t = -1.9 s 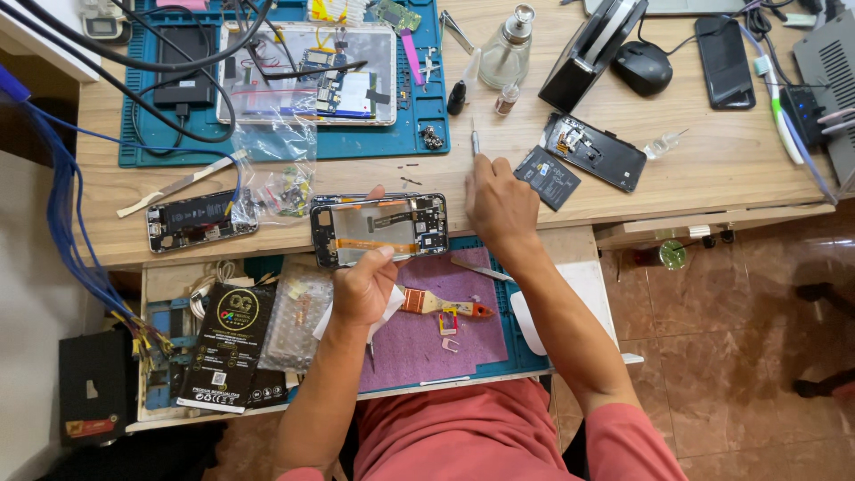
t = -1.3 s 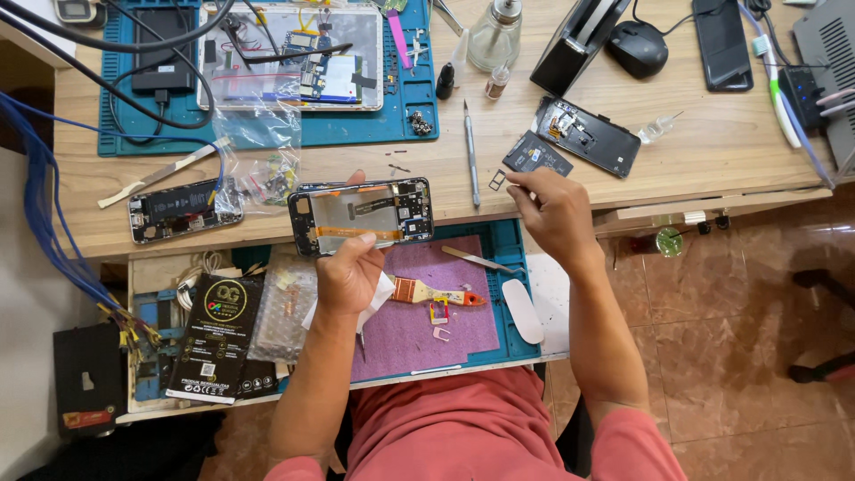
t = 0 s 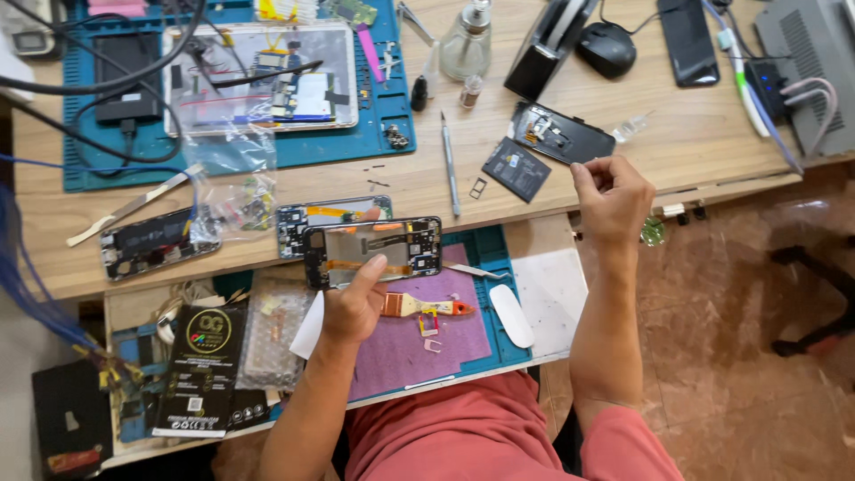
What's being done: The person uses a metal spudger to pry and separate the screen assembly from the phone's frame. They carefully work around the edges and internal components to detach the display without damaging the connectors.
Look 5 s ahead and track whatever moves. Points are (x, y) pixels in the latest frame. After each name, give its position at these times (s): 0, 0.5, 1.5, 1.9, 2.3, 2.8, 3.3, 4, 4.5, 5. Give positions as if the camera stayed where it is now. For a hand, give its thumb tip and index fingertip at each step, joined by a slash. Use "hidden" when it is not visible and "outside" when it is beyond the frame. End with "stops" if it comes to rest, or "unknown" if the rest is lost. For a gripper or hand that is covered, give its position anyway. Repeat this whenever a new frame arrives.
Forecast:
black phone frame with screen assembly: (373, 251) (378, 253) (405, 274) (407, 275) (407, 278) stops
small clear needle-tip bottle: (628, 130) (629, 125) (469, 246) (484, 245) (481, 253) (475, 255) stops
left hand: (387, 252)/(364, 217) (391, 263)/(374, 230) (425, 284)/(428, 242) (421, 285)/(424, 241) (428, 289)/(425, 247) (429, 288)/(432, 246) (430, 289)/(435, 250) (426, 291)/(433, 251) (429, 292)/(434, 252) (422, 290)/(429, 249)
right hand: (574, 166)/(583, 169) (612, 130)/(637, 115) (471, 259)/(465, 231) (483, 258)/(480, 227) (481, 272)/(477, 238) (474, 269)/(463, 239) (472, 269)/(458, 241) (474, 267)/(459, 244) stops

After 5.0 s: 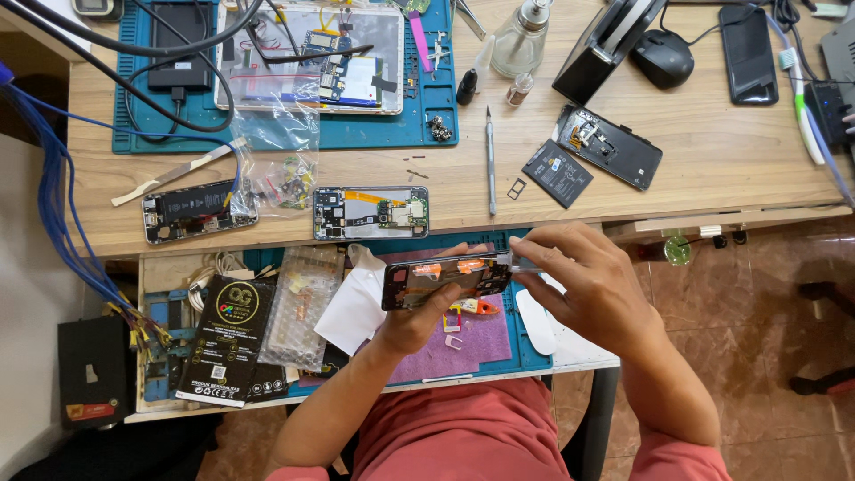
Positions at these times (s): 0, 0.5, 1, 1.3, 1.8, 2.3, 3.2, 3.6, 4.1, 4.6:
black phone frame with screen assembly: (448, 279) (447, 279) (447, 278) (445, 278) (445, 278) (445, 278) (433, 275) (416, 260) stops
metal spudger: (490, 160) (490, 160) (490, 160) (490, 160) (490, 160) (490, 160) (490, 160) (490, 160) (490, 159) (599, 247)
small clear needle-tip bottle: (526, 262) (527, 260) (530, 258) (531, 257) (535, 257) (535, 256) (708, 155) (677, 153) stops
left hand: (464, 287)/(474, 247) (467, 290)/(476, 248) (468, 293)/(478, 252) (466, 295)/(477, 254) (461, 292)/(470, 252) (462, 294)/(467, 250) (446, 287)/(448, 240) (424, 267)/(423, 225) (419, 272)/(416, 227) (418, 275)/(416, 223)
right hand: (522, 267)/(512, 246) (528, 266)/(515, 245) (533, 267)/(523, 246) (533, 266)/(526, 244) (538, 266)/(529, 244) (536, 265)/(528, 244) (683, 159)/(713, 142) (699, 153)/(751, 137) (489, 187)/(495, 137) (561, 225)/(578, 223)

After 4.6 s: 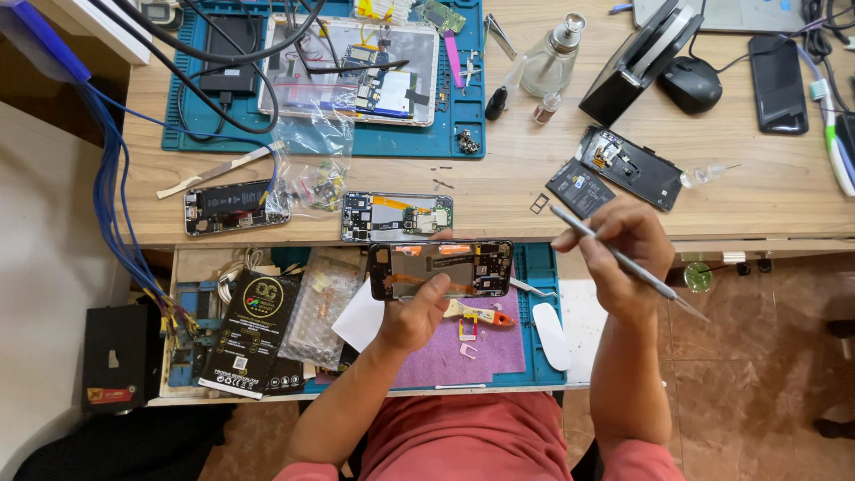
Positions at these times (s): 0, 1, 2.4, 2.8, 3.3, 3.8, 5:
black phone frame with screen assembly: (440, 270) (439, 268) (441, 271) (441, 273) (442, 273) (470, 220) (475, 221)
metal spudger: (625, 262) (568, 282) (569, 271) (573, 271) (574, 268) (604, 219) (616, 196)
left hand: (443, 279)/(445, 229) (441, 277)/(436, 228) (452, 283)/(443, 237) (452, 283)/(450, 237) (455, 283)/(451, 237) (491, 214)/(481, 185) (484, 224)/(487, 217)
right hand: (588, 239)/(604, 238) (527, 279)/(526, 263) (527, 271)/(528, 255) (532, 271)/(529, 254) (533, 269)/(533, 253) (562, 217)/(561, 197) (566, 200)/(564, 187)

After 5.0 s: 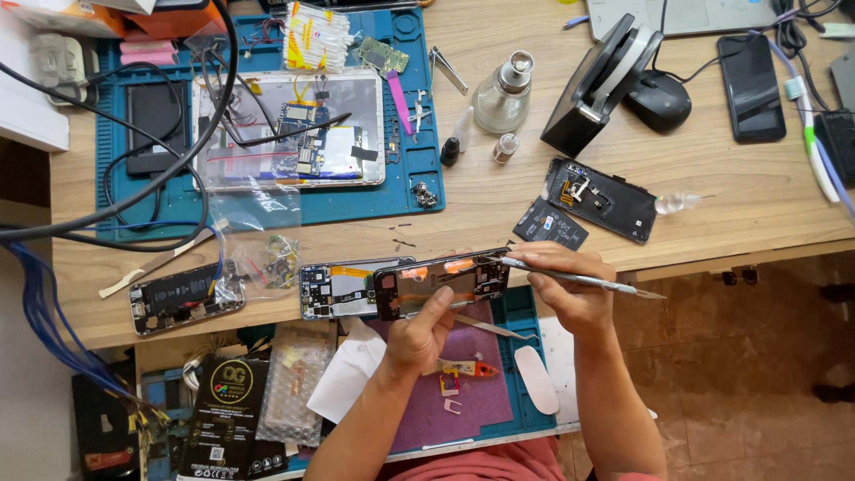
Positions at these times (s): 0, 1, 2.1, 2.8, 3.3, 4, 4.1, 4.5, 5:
black phone frame with screen assembly: (441, 285) (443, 293) (444, 303) stops
metal spudger: (578, 278) (596, 292) (581, 309) (580, 308) (579, 308) (584, 308) (584, 308) (585, 308) (582, 316)
left hand: (451, 289)/(454, 277) (444, 303)/(444, 302) (453, 310)/(461, 266) (456, 313)/(466, 268) (454, 307)/(470, 269) (454, 314)/(461, 269) (451, 313)/(464, 273) (448, 312)/(459, 272) (440, 307)/(457, 268)
right hand: (528, 277)/(525, 262) (550, 290)/(538, 275) (519, 301)/(515, 287) (516, 302)/(513, 287) (513, 301)/(514, 289) (519, 301)/(517, 289) (520, 303)/(518, 290) (523, 304)/(518, 293) (518, 307)/(516, 298)

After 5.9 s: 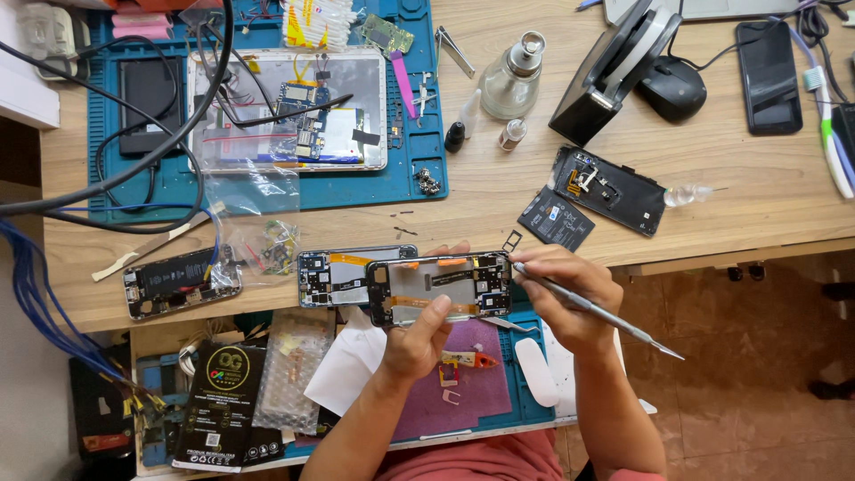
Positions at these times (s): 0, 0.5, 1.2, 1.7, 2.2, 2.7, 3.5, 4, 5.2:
metal spudger: (596, 310) (562, 293) (565, 293) (573, 296) (577, 293) (572, 294) (581, 292) (590, 290) (583, 296)
left hand: (446, 299)/(442, 248) (445, 298)/(440, 252) (445, 300)/(443, 257) (449, 302)/(449, 259) (455, 302)/(455, 264) (455, 302)/(457, 263) (447, 307)/(457, 266) (451, 305)/(466, 264) (443, 305)/(450, 262)
right hand: (523, 286)/(526, 268) (503, 285)/(511, 273) (506, 285)/(515, 273) (511, 286)/(518, 274) (516, 286)/(523, 274) (511, 287)/(520, 277) (517, 286)/(524, 277) (518, 284)/(525, 275) (519, 291)/(523, 280)

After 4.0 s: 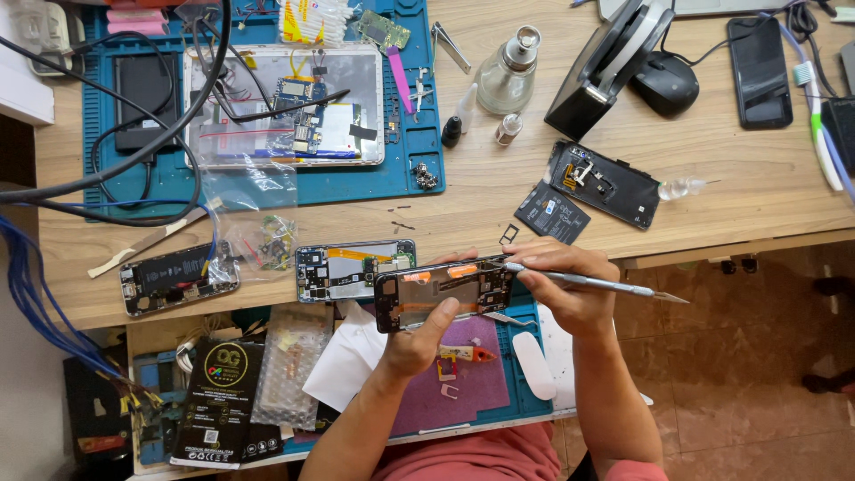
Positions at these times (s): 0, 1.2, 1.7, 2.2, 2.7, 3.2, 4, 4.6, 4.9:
black phone frame with screen assembly: (444, 293) (438, 291) (445, 306) (482, 318) (463, 299) (461, 303) stops
metal spudger: (588, 281) (581, 286) (543, 280) (539, 256) (546, 306) (516, 318) (513, 338) (513, 346) (514, 359)
left hand: (451, 296)/(465, 257) (443, 297)/(449, 254) (474, 327)/(431, 270) (446, 260)/(517, 281) (415, 242)/(473, 227) (419, 263)/(454, 227) (416, 267)/(443, 231) stops
right hand: (517, 276)/(524, 267) (518, 283)/(522, 272) (496, 254)/(497, 240) (485, 258)/(485, 240) (483, 285)/(483, 269) (475, 294)/(476, 283) (462, 304)/(462, 290) (460, 305)/(461, 294) (454, 305)/(458, 301)

